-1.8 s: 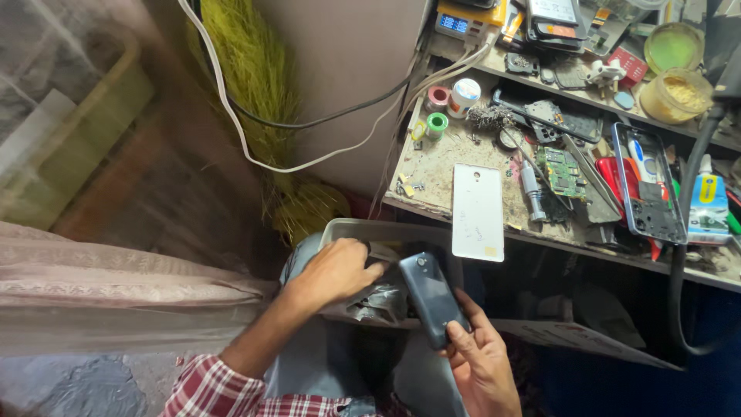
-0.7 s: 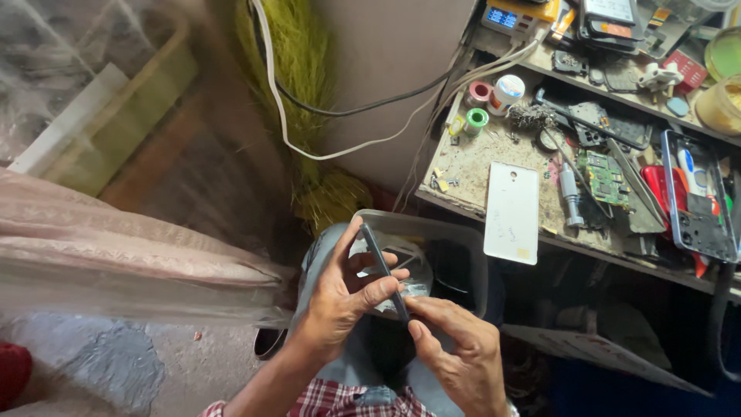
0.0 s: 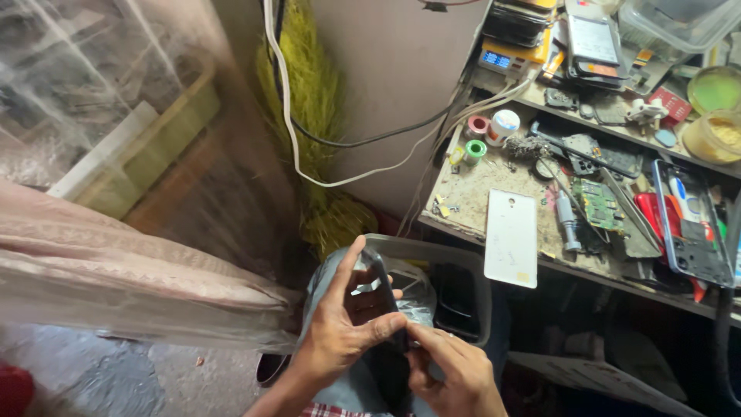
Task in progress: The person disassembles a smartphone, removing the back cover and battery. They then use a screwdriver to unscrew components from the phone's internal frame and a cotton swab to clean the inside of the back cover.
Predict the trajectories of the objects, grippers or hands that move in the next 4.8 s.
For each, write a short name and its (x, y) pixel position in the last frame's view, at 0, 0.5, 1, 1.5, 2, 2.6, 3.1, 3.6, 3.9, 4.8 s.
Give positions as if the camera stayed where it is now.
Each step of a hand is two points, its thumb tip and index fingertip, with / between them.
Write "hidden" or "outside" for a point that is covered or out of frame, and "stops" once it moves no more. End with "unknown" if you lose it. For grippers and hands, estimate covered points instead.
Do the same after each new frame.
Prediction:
dark smartphone body: (383, 299) (387, 298) (383, 297) (357, 304) (351, 304) (352, 308) (345, 308) (349, 311) stops
dark gray phone back cover: (389, 299) (393, 297) (390, 299) (405, 291) (426, 295) (414, 292) (422, 294) (394, 311) (397, 308) (406, 303)
left hand: (400, 320)/(361, 239) (402, 327)/(368, 243) (393, 322)/(364, 246) (348, 307)/(354, 250) (334, 301)/(349, 249) (318, 291)/(355, 256) (312, 288)/(345, 254) (359, 305)/(335, 253) (346, 295)/(328, 253) (333, 298)/(357, 247)
right hand: (416, 355)/(412, 323) (417, 360)/(413, 320) (423, 359)/(414, 314) (427, 331)/(411, 315) (464, 324)/(452, 304) (439, 330)/(440, 303) (453, 328)/(445, 305) (420, 340)/(424, 304) (412, 338)/(412, 306) (434, 344)/(450, 307)

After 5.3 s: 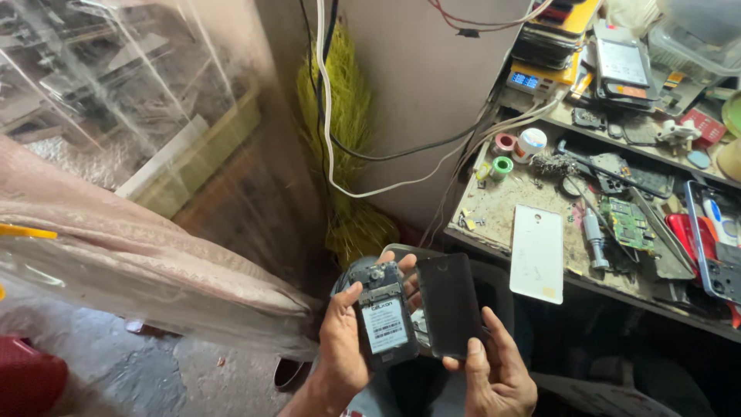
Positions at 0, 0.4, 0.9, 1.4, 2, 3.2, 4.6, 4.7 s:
dark smartphone body: (383, 315) (384, 320) (379, 316) (371, 318) (373, 316) (451, 266) (519, 219) (525, 219)
dark gray phone back cover: (449, 306) (451, 302) (449, 310) (442, 311) (440, 311) (549, 254) (535, 251) (542, 253)
white phone back cover: (537, 254) (537, 254) (537, 254) (537, 254) (537, 254) hidden (547, 356) (527, 340)
left hand: (358, 284)/(392, 252) (375, 278)/(391, 264) (340, 267)/(379, 256) (329, 272)/(379, 260) (329, 268)/(382, 261) (440, 257)/(459, 230) (533, 233)/(513, 172) (536, 236)/(520, 182)
right hand: (476, 341)/(488, 313) (475, 328)/(479, 304) (479, 331)/(483, 308) (465, 343)/(478, 311) (447, 344)/(464, 309) (559, 292)/(581, 259) (600, 388)/(602, 368) (575, 363)/(568, 346)

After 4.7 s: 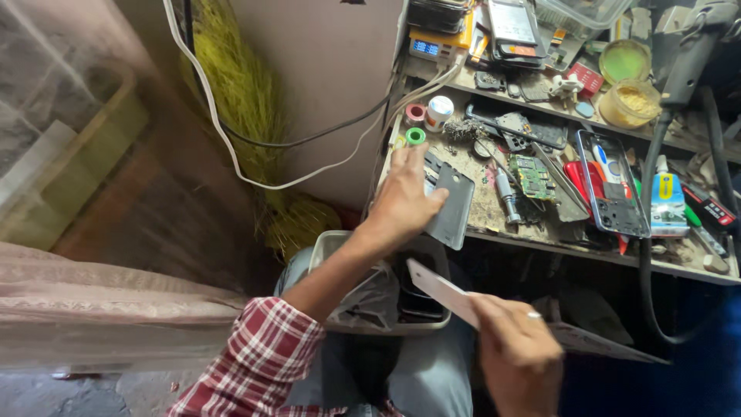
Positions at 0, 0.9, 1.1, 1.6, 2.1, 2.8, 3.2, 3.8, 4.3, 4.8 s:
dark smartphone body: (431, 178) (436, 196) (437, 200) (437, 200) (437, 200) (437, 200) (437, 200) (437, 200) (437, 200) (440, 228)
dark gray phone back cover: (453, 208) (465, 214) (465, 214) (465, 214) (465, 214) (465, 214) (465, 214) (465, 214) (465, 214) (467, 234)
white phone back cover: (448, 294) (475, 284) (475, 284) (475, 284) (475, 284) (475, 284) (475, 284) (475, 284) (475, 284) hidden
translucent plastic tub of parts: (380, 285) (378, 286) (382, 289) (379, 293) (419, 294) (457, 282) (457, 291) (448, 298) (450, 291) (450, 291)
left hand: (444, 193)/(422, 141) (460, 192)/(440, 175) (467, 190)/(441, 169) (325, 285)/(305, 263) (363, 295)/(359, 286) (461, 249)/(458, 229) (462, 244)/(458, 233) (399, 274)/(397, 273) (375, 295)/(374, 278) (429, 244)/(437, 262)
right hand: (487, 307)/(478, 294) (440, 298)/(457, 284) (444, 302)/(452, 289) (444, 329)/(444, 320) (486, 326)/(489, 311) (501, 287)/(510, 275) (494, 279)/(505, 267) (504, 292)/(514, 277) (500, 366)/(491, 346) (484, 274)/(458, 272)

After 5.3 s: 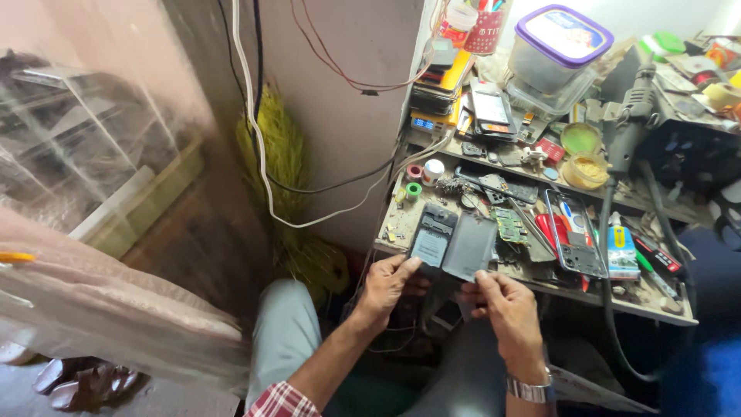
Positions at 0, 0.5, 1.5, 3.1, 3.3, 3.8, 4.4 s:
dark smartphone body: (432, 239) (403, 252) (389, 257) (358, 234) (358, 239) (360, 224) (409, 222)
dark gray phone back cover: (470, 247) (453, 245) (452, 230) stops
small gray screwdriver: (490, 248) (490, 248) (486, 244) hidden hidden (523, 268) (482, 246)
left hand: (417, 260)/(426, 265) (386, 274)/(399, 277) (376, 243)/(380, 237) (348, 210)/(366, 199) (351, 211)/(368, 202) (354, 192)/(374, 182) (380, 184)/(423, 180)
right hand: (481, 276)/(470, 284) (474, 264)/(465, 276) (483, 245)/(497, 248) (471, 224)/(468, 210) (509, 249)/(505, 233) (536, 249)/(528, 246) (487, 215)/(497, 216)

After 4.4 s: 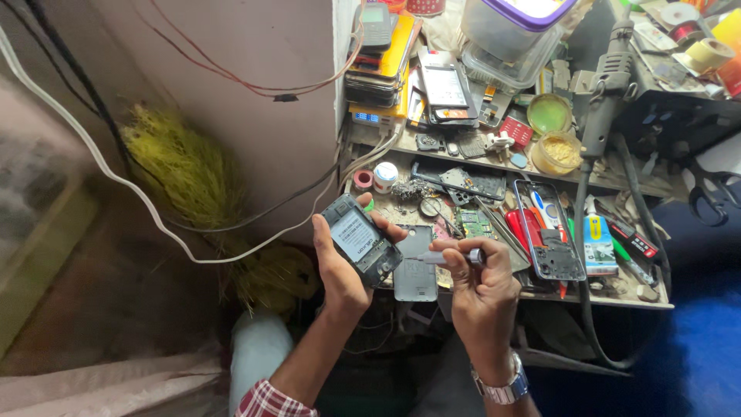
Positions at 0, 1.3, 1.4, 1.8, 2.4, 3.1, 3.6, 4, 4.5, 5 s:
small gray screwdriver: (447, 257) (421, 267) (427, 269) (422, 264) (431, 261) (432, 255) (429, 254) (429, 253) (437, 255) (416, 245)
left hand: (311, 217)/(366, 198) (322, 224)/(369, 201) (320, 224)/(367, 200) (318, 220)/(365, 199) (321, 218)/(364, 198) (327, 217)/(370, 194) (329, 218)/(371, 194) (330, 219)/(372, 195) (328, 218)/(371, 194) (318, 218)/(362, 192)
right hand: (447, 250)/(460, 247) (428, 271)/(424, 262) (422, 275)/(426, 247) (416, 273)/(420, 251) (419, 266)/(422, 248) (419, 262)/(420, 245) (416, 259)/(417, 240) (415, 260)/(420, 242) (427, 264)/(425, 253) (400, 251)/(408, 243)

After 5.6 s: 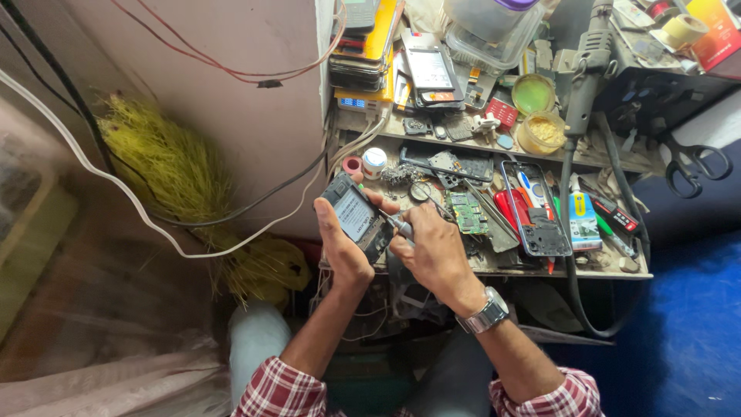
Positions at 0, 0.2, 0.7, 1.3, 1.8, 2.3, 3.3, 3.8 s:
small gray screwdriver: (399, 226) (400, 225) (402, 225) (431, 238) (430, 237) (430, 238) hidden hidden
left hand: (314, 203)/(356, 177) (311, 206)/(354, 177) (310, 204)/(356, 178) (309, 199)/(358, 178) (311, 201)/(359, 179) (321, 204)/(363, 178) (296, 194)/(344, 172) (299, 192)/(345, 171)
right hand: (401, 234)/(407, 222) (398, 234)/(406, 222) (396, 237)/(405, 224) (420, 242)/(422, 225) (418, 243)/(419, 226) (415, 245)/(418, 228) (419, 250)/(420, 244) (417, 242)/(416, 230)

